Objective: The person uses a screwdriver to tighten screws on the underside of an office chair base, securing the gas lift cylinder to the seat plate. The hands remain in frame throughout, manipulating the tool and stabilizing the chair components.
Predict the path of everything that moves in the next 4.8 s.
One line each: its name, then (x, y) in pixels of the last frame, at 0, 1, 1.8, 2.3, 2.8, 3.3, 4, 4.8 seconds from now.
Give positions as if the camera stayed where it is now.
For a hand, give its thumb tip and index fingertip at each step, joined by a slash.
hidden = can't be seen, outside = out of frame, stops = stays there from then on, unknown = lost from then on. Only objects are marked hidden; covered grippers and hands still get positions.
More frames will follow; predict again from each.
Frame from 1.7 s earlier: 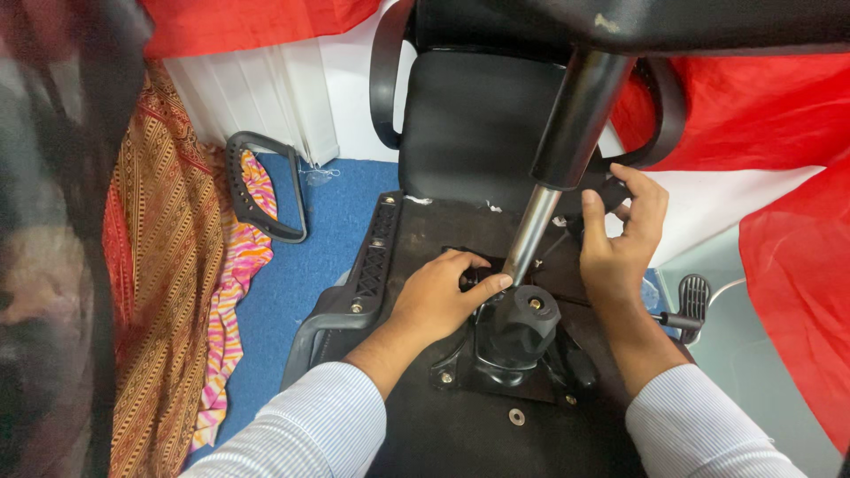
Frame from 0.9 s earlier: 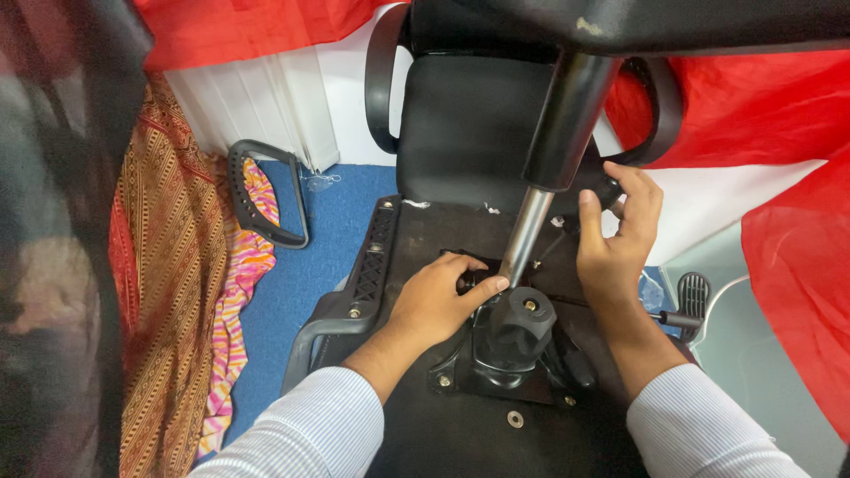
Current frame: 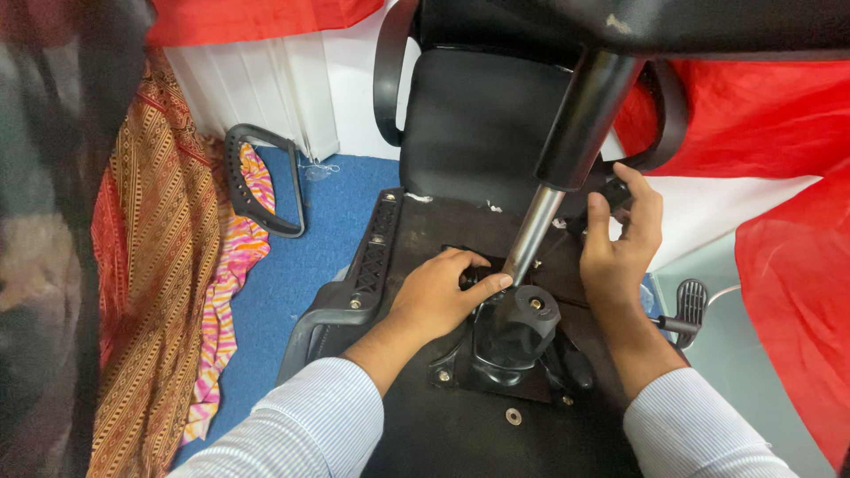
black-handled screwdriver: (604, 198) (598, 203) (596, 207) (594, 207) (605, 200) (593, 209) (604, 199) (590, 212)

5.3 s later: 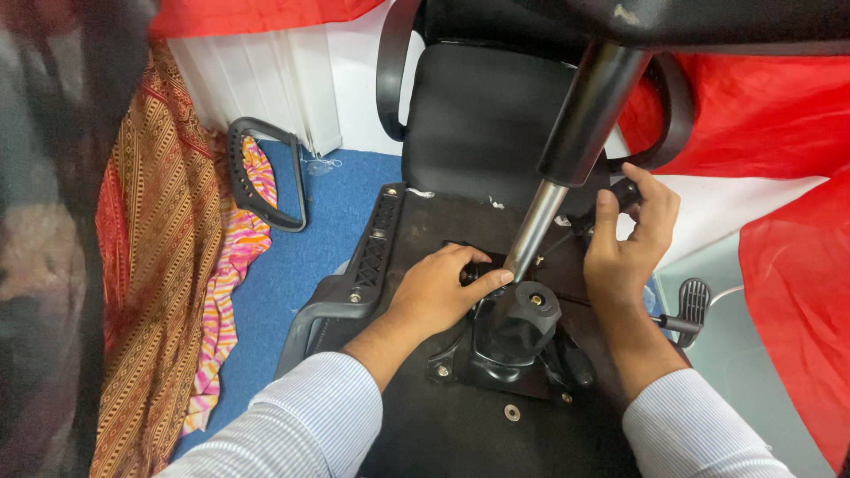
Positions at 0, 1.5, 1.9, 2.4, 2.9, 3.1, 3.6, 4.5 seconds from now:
black-handled screwdriver: (594, 212) (599, 207) (600, 205) (592, 212) (599, 210) (604, 208) (601, 208) (614, 194)
left hand: (511, 278)/(484, 265) (511, 278)/(484, 266) (511, 279)/(484, 265) (511, 278)/(484, 266) (512, 277)/(484, 264) (511, 278)/(483, 265) (510, 279)/(484, 267) (489, 245)/(483, 236)
right hand: (610, 194)/(626, 171) (620, 196)/(628, 167) (621, 195)/(630, 169) (608, 200)/(626, 175) (621, 193)/(633, 169) (630, 201)/(639, 171) (624, 202)/(634, 170) (604, 193)/(639, 162)

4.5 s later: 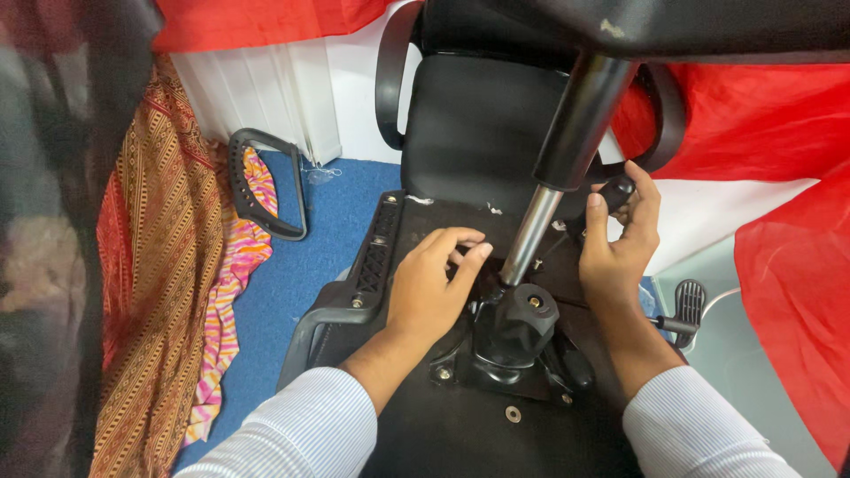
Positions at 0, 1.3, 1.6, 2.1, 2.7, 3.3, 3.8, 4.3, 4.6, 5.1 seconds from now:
black-handled screwdriver: (607, 198) (622, 195) (627, 186) (625, 195) (624, 185) (628, 183) (620, 194) (624, 193) (620, 188) (623, 184)
left hand: (486, 249)/(480, 241) (659, 203)/(620, 183) (639, 185)/(633, 156) (656, 201)/(619, 176) (645, 189)/(634, 171) (637, 195)/(638, 172) (653, 190)/(625, 155) (649, 202)/(629, 179) (645, 187)/(626, 155) (641, 191)/(630, 172)
right hand: (597, 198)/(629, 167) (589, 219)/(587, 213) (573, 227)/(585, 215) (619, 210)/(601, 193) (580, 216)/(592, 200) (600, 208)/(597, 198) (596, 218)/(587, 205) (597, 203)/(594, 193) (614, 204)/(588, 202) (593, 203)/(593, 195)

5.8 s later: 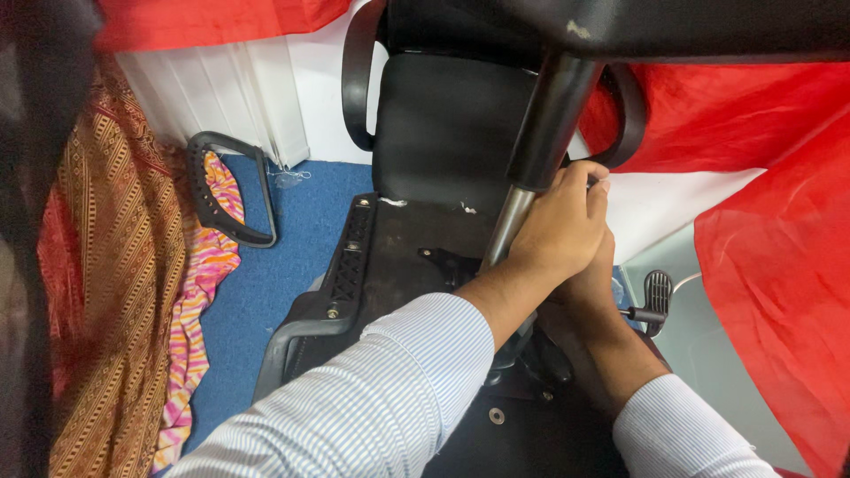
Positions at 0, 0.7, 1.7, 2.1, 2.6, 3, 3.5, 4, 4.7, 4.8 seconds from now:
left hand: (609, 183)/(600, 170) (601, 182)/(601, 168) (619, 193)/(589, 177) (613, 186)/(606, 178) (617, 186)/(597, 156) (625, 195)/(595, 178) (620, 190)/(600, 179) stops
right hand: (551, 217)/(552, 201) (549, 215)/(561, 195) (582, 202)/(565, 192) (583, 207)/(563, 195) (561, 201)/(555, 183) (553, 213)/(570, 199) (554, 212)/(560, 192) (556, 212)/(560, 191) (577, 206)/(559, 195) (556, 211)/(558, 193)

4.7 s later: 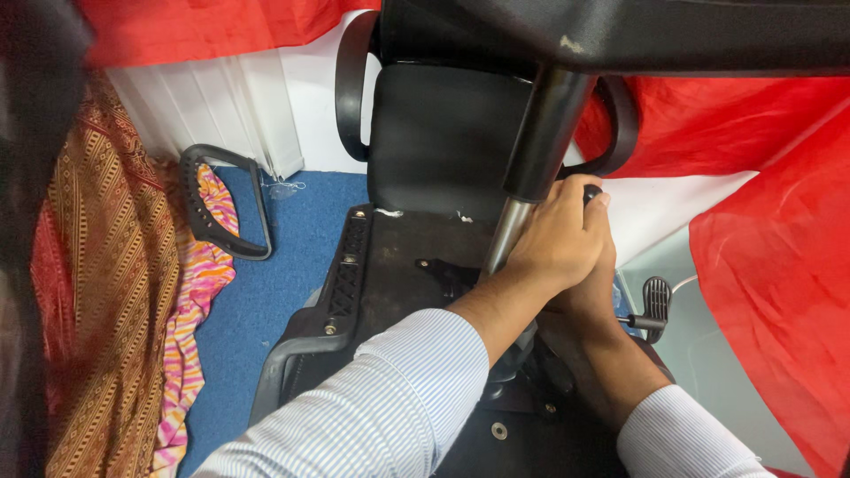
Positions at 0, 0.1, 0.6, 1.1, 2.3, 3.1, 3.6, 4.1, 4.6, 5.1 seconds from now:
left hand: (608, 196)/(593, 179) (607, 194)/(591, 182) (625, 198)/(584, 166) (628, 216)/(575, 186) (623, 203)/(591, 188) (623, 211)/(585, 187) (619, 202)/(588, 189) (601, 190)/(591, 174) (612, 196)/(600, 177) (627, 207)/(580, 173)
right hand: (571, 211)/(552, 201) (550, 217)/(552, 200) (550, 216)/(548, 202) (596, 212)/(565, 200) (576, 212)/(568, 198) (559, 218)/(573, 196) (559, 220)/(579, 201) (561, 215)/(565, 200) (566, 218)/(564, 205) (574, 213)/(568, 207)

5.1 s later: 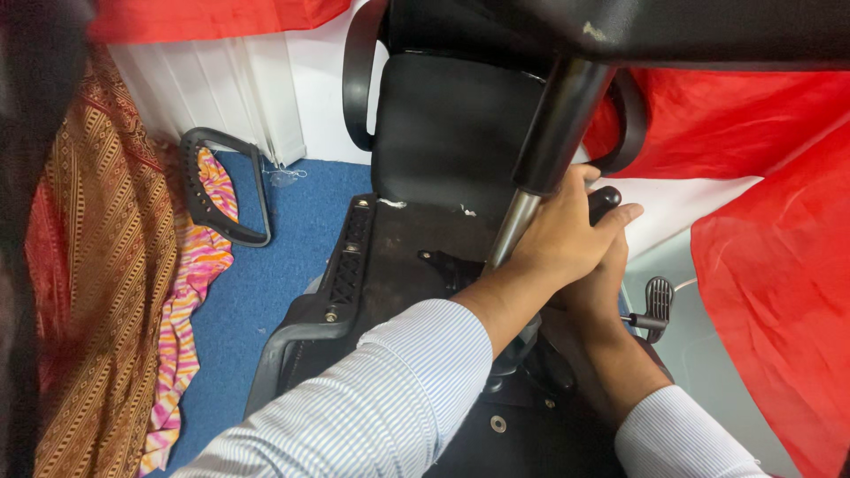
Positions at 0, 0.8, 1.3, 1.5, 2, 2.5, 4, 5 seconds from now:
black-handled screwdriver: (600, 203) (598, 193) (599, 198) (599, 192) (598, 199) (598, 199) (581, 226) (566, 223)
left hand: (636, 208)/(589, 172) (629, 196)/(602, 166) (629, 206)/(594, 182) (626, 193)/(609, 177) (637, 205)/(599, 171) (633, 207)/(589, 177) (481, 233)/(488, 225) (510, 268)/(502, 263)
right hand: (582, 212)/(575, 206) (561, 221)/(559, 213) (577, 202)/(569, 194) (576, 203)/(560, 195) (572, 210)/(571, 203) (562, 216)/(578, 201) (600, 216)/(626, 189) (577, 214)/(606, 180)

